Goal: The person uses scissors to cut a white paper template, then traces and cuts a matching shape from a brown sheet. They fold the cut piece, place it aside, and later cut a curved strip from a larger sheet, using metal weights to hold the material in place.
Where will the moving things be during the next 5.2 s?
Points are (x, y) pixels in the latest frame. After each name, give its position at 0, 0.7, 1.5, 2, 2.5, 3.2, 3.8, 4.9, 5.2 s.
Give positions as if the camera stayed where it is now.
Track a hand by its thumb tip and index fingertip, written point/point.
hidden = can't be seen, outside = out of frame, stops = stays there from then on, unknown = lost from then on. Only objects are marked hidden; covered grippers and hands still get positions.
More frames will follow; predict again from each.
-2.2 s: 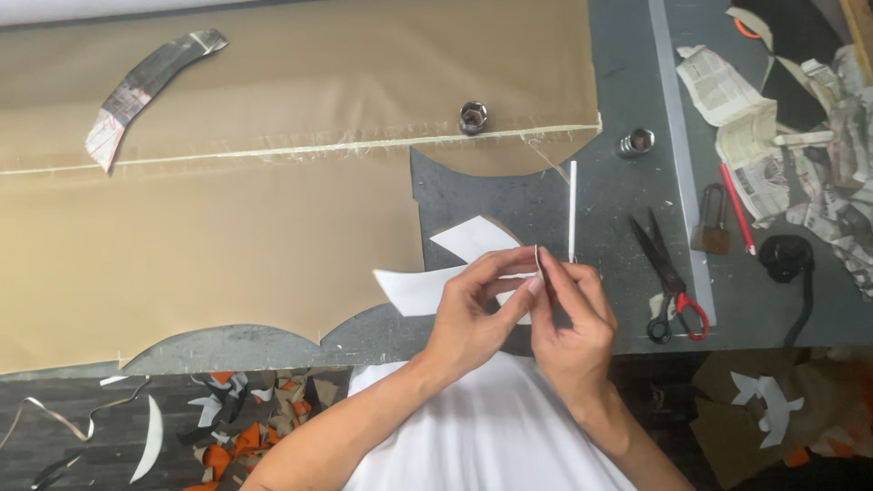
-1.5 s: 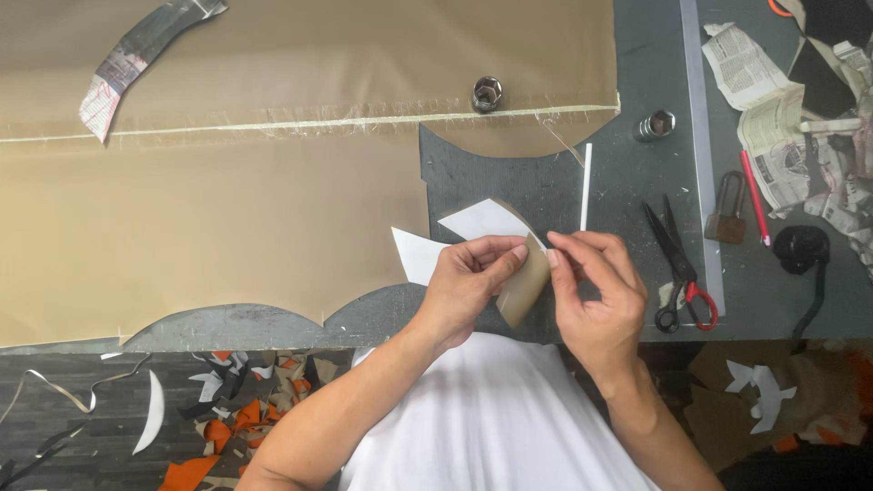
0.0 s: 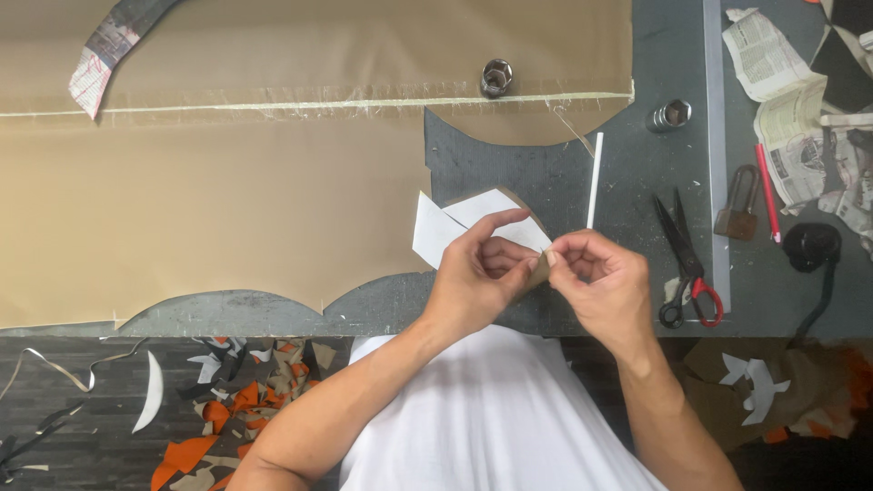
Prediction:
curved brown fabric piece with white backing: (498, 259) (482, 259) (480, 259) (440, 236) (432, 217) (418, 222) (422, 217) (422, 228) (423, 230)
left hand: (532, 264)/(528, 217) (534, 259)/(538, 242) (455, 138)/(443, 84) (318, 179)/(308, 168) (338, 188)/(332, 166) (360, 210)/(342, 183) (435, 218)/(428, 208) (493, 248)/(498, 239) (499, 250)/(504, 243)
right hand: (550, 255)/(549, 249) (645, 256)/(639, 254) (523, 300)/(520, 247) (543, 239)/(534, 222) (559, 229)/(535, 237) (554, 246)/(559, 217) (521, 243)/(521, 224) (513, 238)/(515, 228) (515, 239)/(519, 231)

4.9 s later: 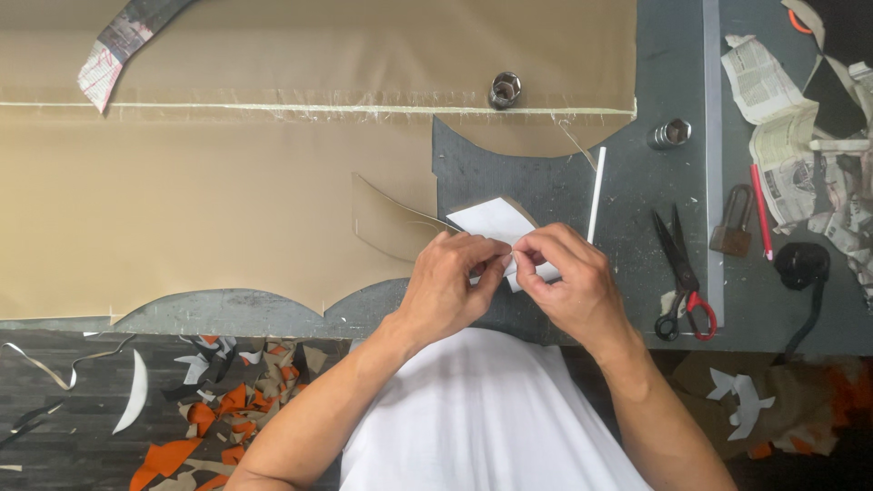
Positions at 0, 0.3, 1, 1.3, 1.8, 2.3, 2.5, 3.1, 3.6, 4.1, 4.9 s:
curved brown fabric piece with white backing: (430, 241) (431, 243) (436, 242) (439, 242) (453, 239) (453, 239) (455, 237) (456, 238) (450, 243) (446, 242) (494, 251)
left hand: (501, 263)/(506, 255) (507, 265)/(512, 259) (499, 260)/(491, 268) (527, 258)/(511, 267) (540, 266)/(537, 257) (533, 272)/(539, 263) (532, 277)/(534, 267) (533, 278)/(542, 272) (540, 276)/(537, 277) (547, 275)/(542, 277) (410, 206)/(408, 184)
right hand: (521, 254)/(523, 244) (522, 254)/(527, 246) (580, 262)/(577, 279) (581, 266)/(588, 254) (568, 276)/(566, 266) (551, 267)/(552, 253) (546, 271)/(549, 260) (553, 267)/(554, 257) (605, 282)/(598, 289) (560, 352)/(560, 363) (526, 296)/(519, 269)

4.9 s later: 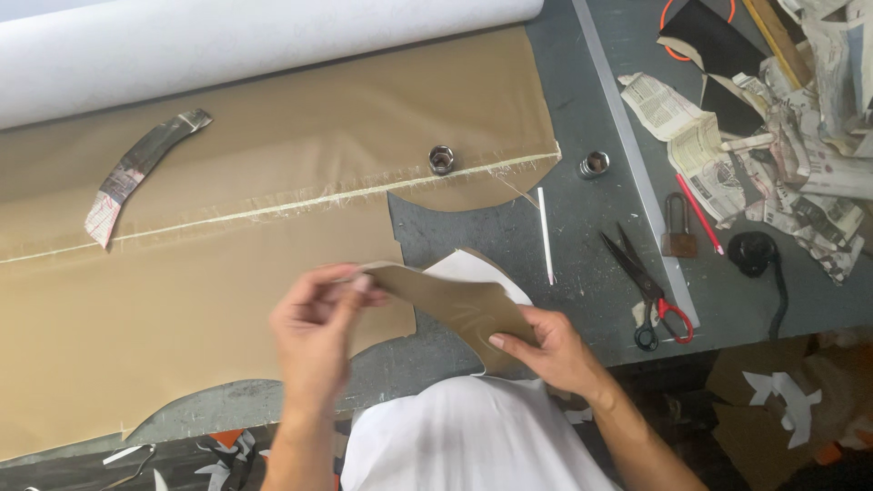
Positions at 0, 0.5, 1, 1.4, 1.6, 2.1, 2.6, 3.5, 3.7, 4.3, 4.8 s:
curved brown fabric piece with white backing: (461, 307) (313, 301) (313, 301) (313, 301) (313, 301) (313, 301) (313, 301) (299, 294) (315, 295) (491, 408) outside
curved white-backed fabric piece: (477, 270) (470, 292) (480, 301) (534, 348) (547, 352) (515, 329) (276, 339) (301, 322) (321, 330) (490, 387) outside
left hand: (364, 284)/(359, 267) (224, 335)/(183, 324) (442, 333)/(448, 327) (490, 329)/(505, 334) (511, 335)/(512, 318) (506, 343)/(484, 296) (211, 349)/(149, 312) (249, 343)/(232, 340) (265, 345)/(256, 340) (486, 443)/(484, 420) (378, 338)/(383, 330)
right hand: (497, 340)/(487, 318) (506, 325)/(515, 279) (510, 334)/(506, 298) (550, 365)/(542, 323) (567, 377)/(555, 329) (537, 394)/(554, 312) (386, 349)/(380, 320) (366, 318)/(374, 295) (364, 334)/(374, 309) (492, 380)/(491, 335) outside/(706, 459)

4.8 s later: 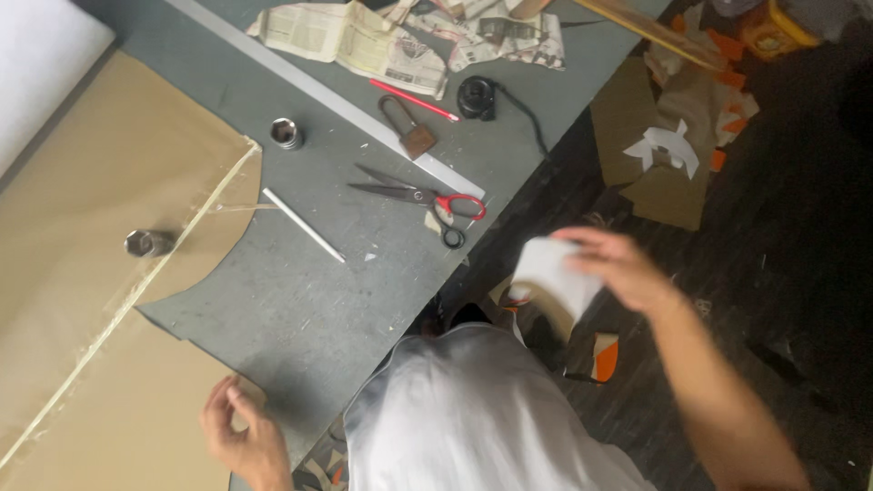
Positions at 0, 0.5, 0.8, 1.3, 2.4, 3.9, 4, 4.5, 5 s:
curved newspaper template: outside outside outside outside outside outside outside outside (161, 384)
left hand: (233, 387)/(235, 376) (418, 467)/(415, 457) (457, 478)/(448, 458) outside unknown
right hand: (570, 266)/(558, 237) (571, 254)/(574, 237) (494, 267)/(485, 256) (496, 237)/(492, 228) (532, 383)/(519, 363) (343, 249)/(333, 238) (353, 268)/(343, 256) (362, 290)/(355, 275) (309, 308)/(295, 287)

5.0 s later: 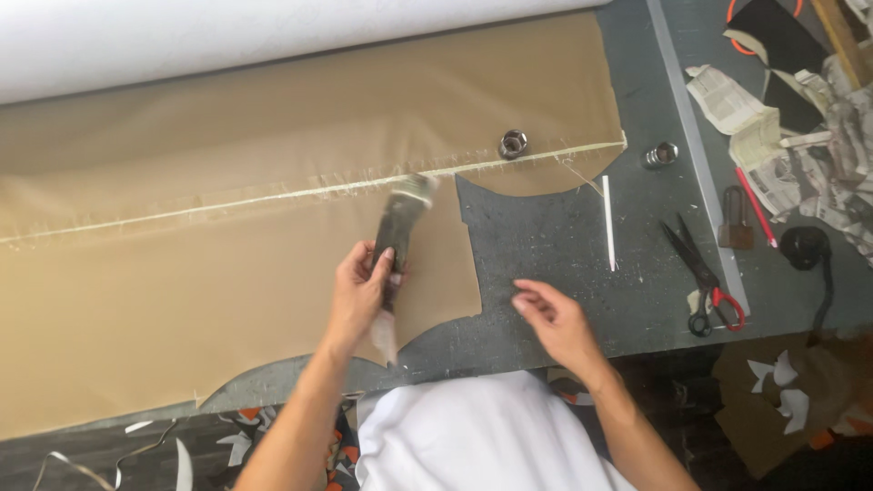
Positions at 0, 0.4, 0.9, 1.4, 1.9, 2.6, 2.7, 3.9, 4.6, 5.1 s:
curved newspaper template: (393, 259) (377, 312) (402, 306) stops
left hand: (389, 253)/(394, 253) (370, 312)/(369, 305) (378, 336)/(346, 330) (464, 341)/(454, 304) (467, 342)/(455, 303) (463, 338)/(456, 302) (463, 338)/(457, 302) (465, 292)/(462, 284) stops
right hand: (518, 308)/(516, 283) (453, 311)/(447, 270) (468, 292)/(465, 270) (486, 279)/(490, 253) (474, 346)/(472, 299) (479, 286)/(493, 251) (477, 289)/(495, 250) (482, 282)/(494, 254) (479, 285)/(487, 265) (483, 284)/(488, 282)

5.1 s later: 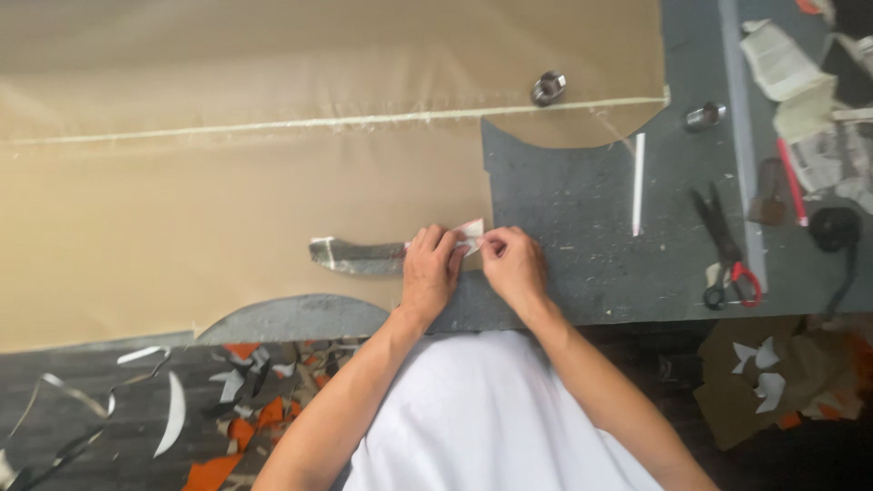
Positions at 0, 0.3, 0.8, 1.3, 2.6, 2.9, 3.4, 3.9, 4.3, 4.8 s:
left hand: (464, 250)/(460, 241) (459, 252)/(473, 231) (459, 254)/(473, 228) (463, 253)/(472, 224) (455, 285)/(456, 252) (400, 303)/(425, 271) (413, 294)/(414, 274) (453, 257)/(461, 233) (452, 261)/(471, 231) (441, 259)/(477, 242)
right hand: (481, 243)/(485, 242) (483, 242)/(492, 246) (511, 230)/(519, 235) (477, 265)/(476, 243) (474, 272)/(470, 243) (478, 266)/(471, 244) (478, 268)/(469, 245) (479, 270)/(469, 245) (483, 274)/(476, 245) (517, 276)/(521, 249)

